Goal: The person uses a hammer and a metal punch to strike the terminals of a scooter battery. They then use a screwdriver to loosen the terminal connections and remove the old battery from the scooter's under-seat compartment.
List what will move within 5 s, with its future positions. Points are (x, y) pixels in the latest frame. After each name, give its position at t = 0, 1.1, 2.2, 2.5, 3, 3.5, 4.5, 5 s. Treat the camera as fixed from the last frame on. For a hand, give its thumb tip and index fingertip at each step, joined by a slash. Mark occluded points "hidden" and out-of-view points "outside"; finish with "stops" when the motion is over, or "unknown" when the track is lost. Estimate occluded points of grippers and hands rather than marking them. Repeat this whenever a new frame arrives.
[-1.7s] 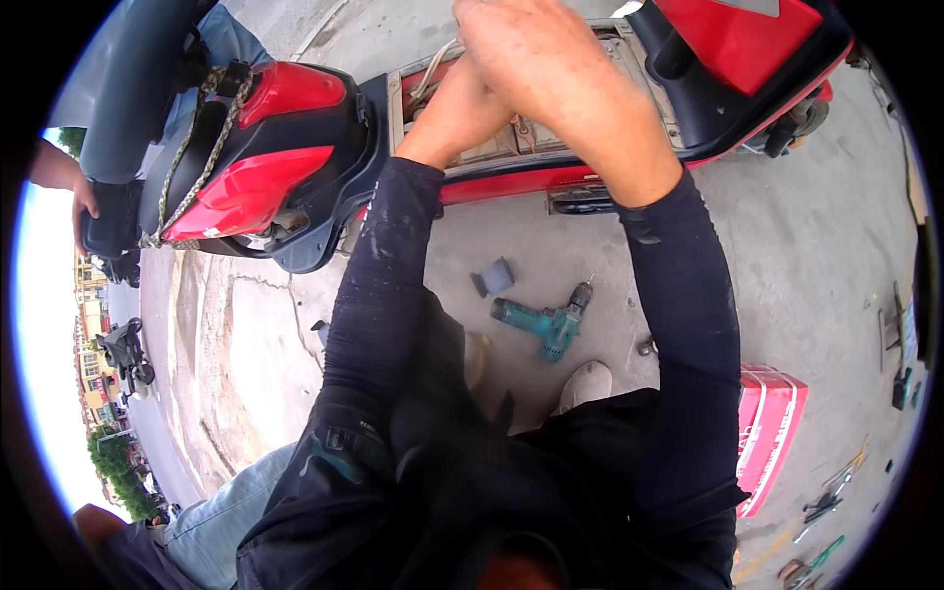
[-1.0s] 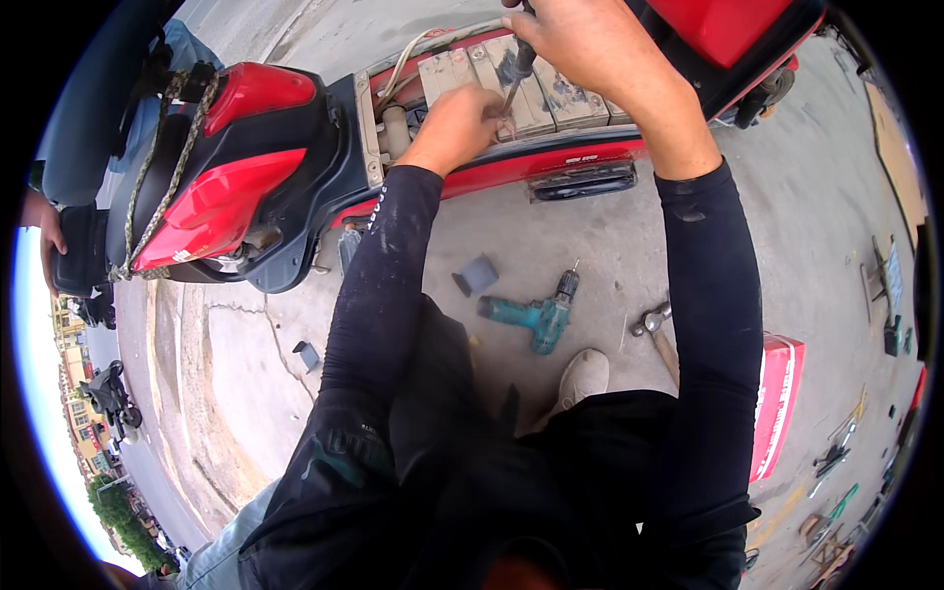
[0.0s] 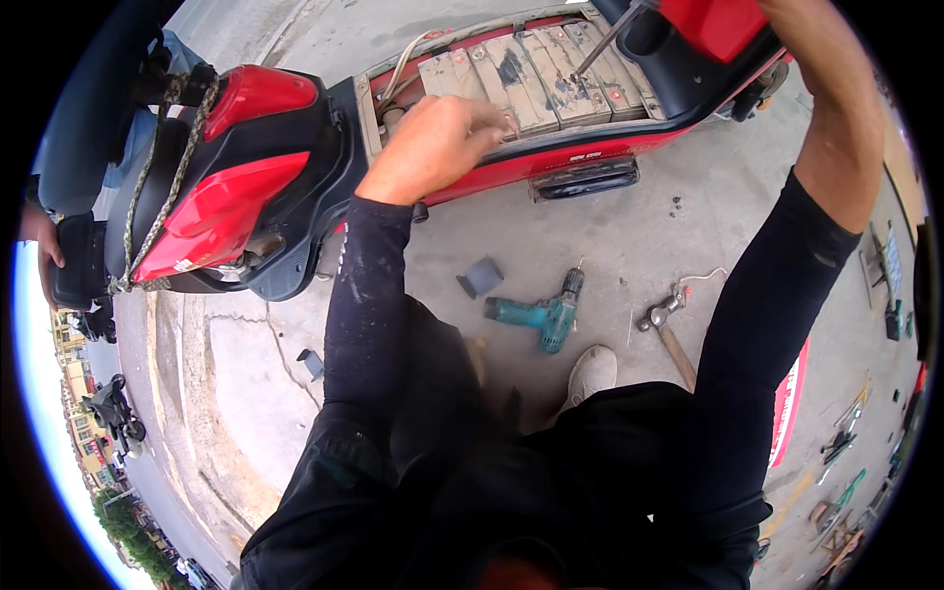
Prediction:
black-handled screwdriver: (627, 18) (587, 36) (496, 67) (505, 46) (487, 44) (486, 46) (427, 62) (436, 64)
left hand: (494, 139)/(496, 121) (477, 85)/(478, 73) (456, 71)/(475, 63) (500, 49)/(505, 30) (503, 57)/(506, 33) (504, 58)/(506, 30) (442, 6)/(431, 38) (446, 18)/(432, 44)
right hand: outside outside (491, 19)/outside (496, 11)/outside (481, 18)/outside (483, 19)/outside (682, 272)/(698, 261) (665, 355)/(678, 349)

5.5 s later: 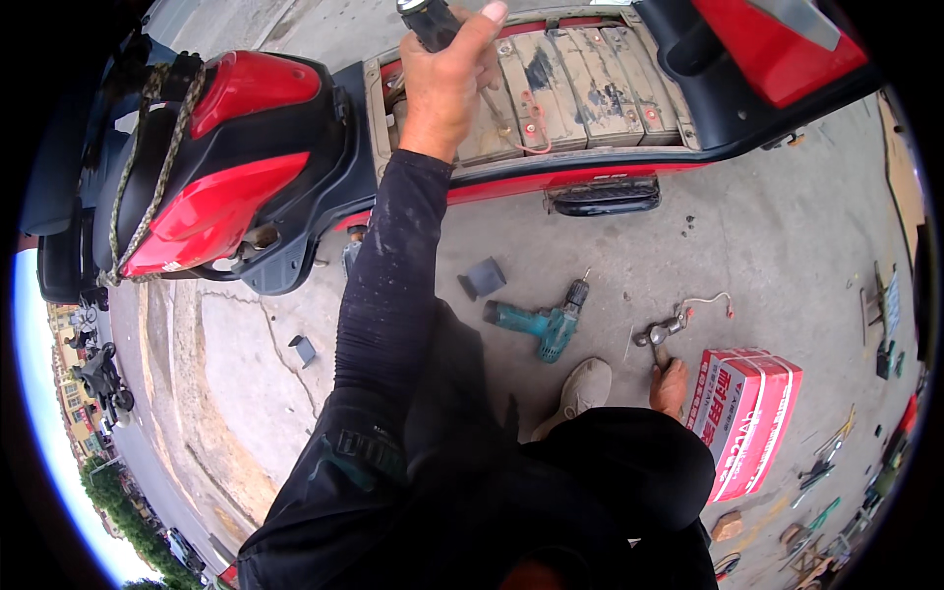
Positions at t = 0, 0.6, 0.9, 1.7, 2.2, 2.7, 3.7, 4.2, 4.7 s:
black-handled screwdriver: (454, 56) (491, 53) (509, 39) (518, 46) (481, 42) (476, 31) (508, 50) (513, 41) (517, 49)
wooden-handled ball-peen hammer: (662, 355) (665, 354) (759, 266) hidden hidden (799, 30) (752, 84) hidden outside
left hand: (496, 12)/(463, 53) (553, 49)/(513, 72) (568, 55)/(531, 72) (573, 53)/(548, 64) (544, 46)/(521, 63) (535, 24)/(510, 59) (565, 50)/(531, 72) (570, 53)/(542, 68) (563, 51)/(541, 67)
right hand: (656, 369)/(669, 365) (659, 363)/(667, 365) (733, 280)/(726, 280) outside/(686, 19) outside/(690, 2) (747, 26)/(742, 82) (728, 102)/(748, 180) outside/(668, 5) outside/(678, 9)

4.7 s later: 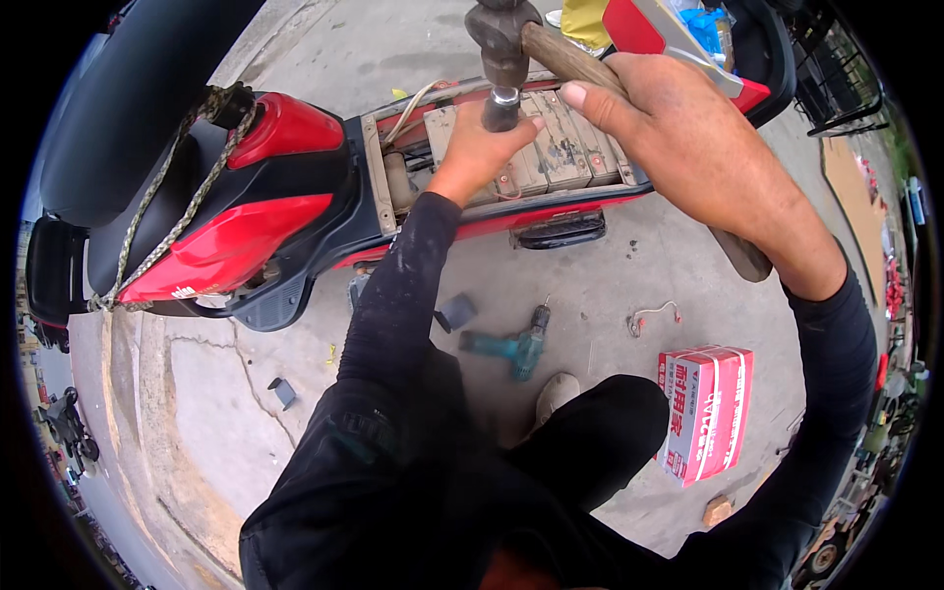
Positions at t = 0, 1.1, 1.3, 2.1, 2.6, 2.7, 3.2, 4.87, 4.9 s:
black-handled screwdriver: (500, 117) (501, 110) (521, 119) (452, 101) (561, 308) (565, 314) (587, 328) (559, 319) (559, 319)
wooden-handled ball-peen hammer: (587, 74) (744, 151) (604, 122) (616, 377) (612, 388) stops
short red battery jumper wire: (507, 184) (507, 184) (507, 184) (507, 184) (507, 184) (507, 184) hidden (498, 150) (499, 156)
left hand: (535, 119)/(517, 131) (546, 128)/(524, 137) (551, 131)/(529, 142) (494, 80)/(503, 116) (564, 280)/(562, 296) (571, 292)/(564, 305) (549, 344)/(545, 337) (528, 263)/(515, 258) (527, 255)/(512, 251)
right hand: (574, 89)/(622, 99) outside/(686, 40) (587, 114)/(618, 136) (614, 371)/(622, 366) (527, 184)/(539, 183) (513, 182)/(519, 180) (516, 142)/(504, 160) (499, 139)/(494, 155) (509, 143)/(503, 154)

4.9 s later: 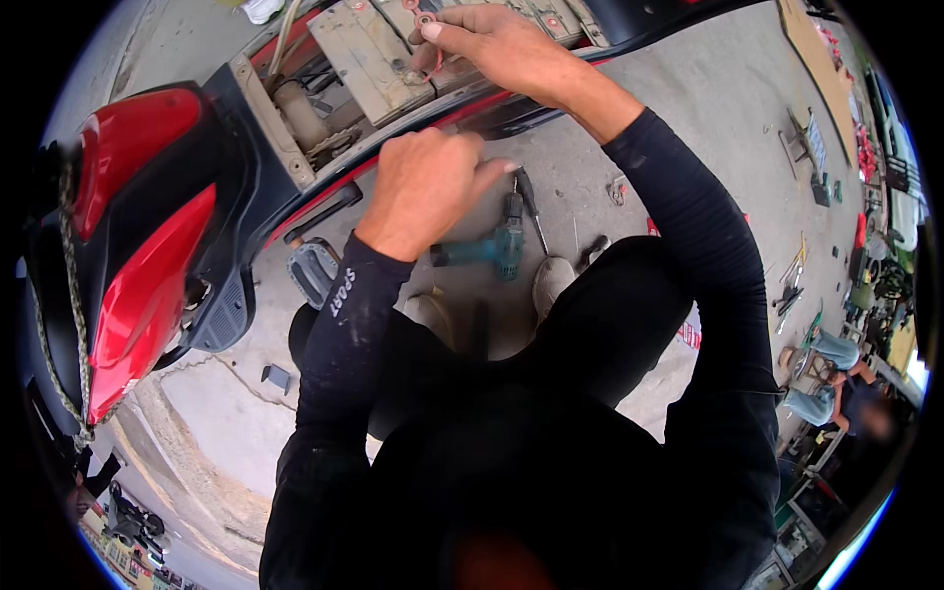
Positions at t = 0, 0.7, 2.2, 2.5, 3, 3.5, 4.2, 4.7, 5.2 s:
black-handled screwdriver: (533, 206) (533, 206) (569, 51) (568, 69) (581, 86) (577, 96) (526, 97) (505, 75) (525, 56)
short red battery jumper wire: (428, 41) hidden (434, 27) (434, 27) (434, 27) (434, 27) (433, 24) (474, 29) (497, 23)
left hand: (490, 154)/(469, 153) (473, 88)/(460, 94) (564, 77)/(555, 47) (576, 86)/(569, 73) (579, 95)/(577, 74) (576, 102)/(577, 84) (440, 40)/(422, 23) (468, 30)/(463, 27) (488, 22)/(490, 17)
right hand: (434, 22)/(429, 38) (585, 254)/(594, 239) (595, 60)/(597, 40) (590, 88)/(592, 59) (597, 104)/(597, 73) (595, 118)/(602, 88) (579, 117)/(576, 86) (524, 89)/(522, 57) (534, 73)/(518, 43)

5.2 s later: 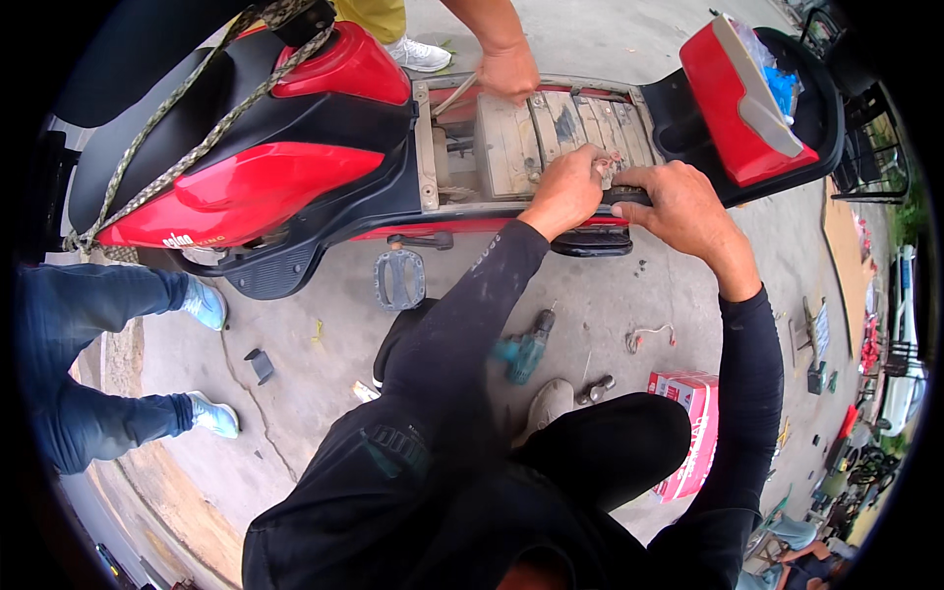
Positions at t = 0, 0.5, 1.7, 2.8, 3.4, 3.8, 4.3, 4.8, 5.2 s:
black-handled screwdriver: (619, 195) (597, 230) (607, 182) (604, 210) (615, 217) stops
right hand: (622, 209)/(619, 184) (603, 239)/(616, 219) (608, 201)/(610, 179) (596, 226)/(608, 207) (602, 227)/(610, 209) (601, 229)/(610, 209) (603, 227)/(615, 215) stops

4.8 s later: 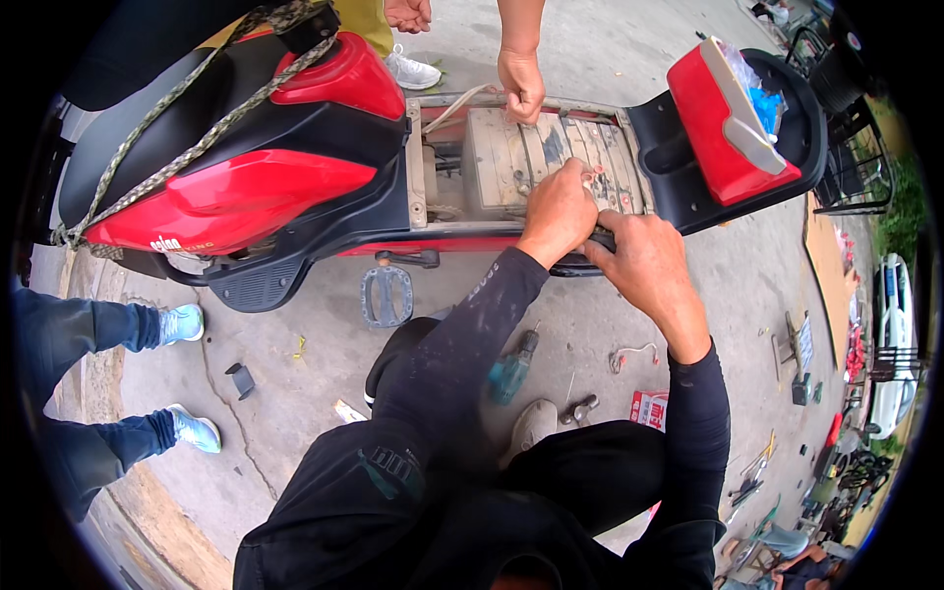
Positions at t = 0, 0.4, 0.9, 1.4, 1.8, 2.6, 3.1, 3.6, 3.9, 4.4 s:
black-handled screwdriver: (599, 236) (599, 236) (597, 235) (592, 231) (585, 230) (578, 252) (584, 258) (614, 85) (601, 67) (571, 79)
short red battery jumper wire: (590, 177) (590, 174) (590, 174) (583, 170) (582, 173) (587, 178) (586, 179) (596, 187) (593, 192) (582, 206)
left hand: (584, 178)/(583, 176) (584, 178)/(584, 175) (582, 180)/(584, 174) (577, 173)/(579, 166) (578, 177)/(582, 169) (580, 189)/(583, 179) (577, 177)/(585, 171) (584, 200)/(587, 186) (578, 207)/(584, 191) (574, 214)/(579, 203)
right hand: (591, 247)/(603, 234) (591, 245)/(604, 235) (591, 245)/(607, 238) (585, 241)/(602, 230) (582, 241)/(597, 230) (576, 264)/(593, 246) (582, 267)/(598, 247) (641, 85)/(647, 80) (631, 45)/(639, 55) (578, 65)/(589, 67)

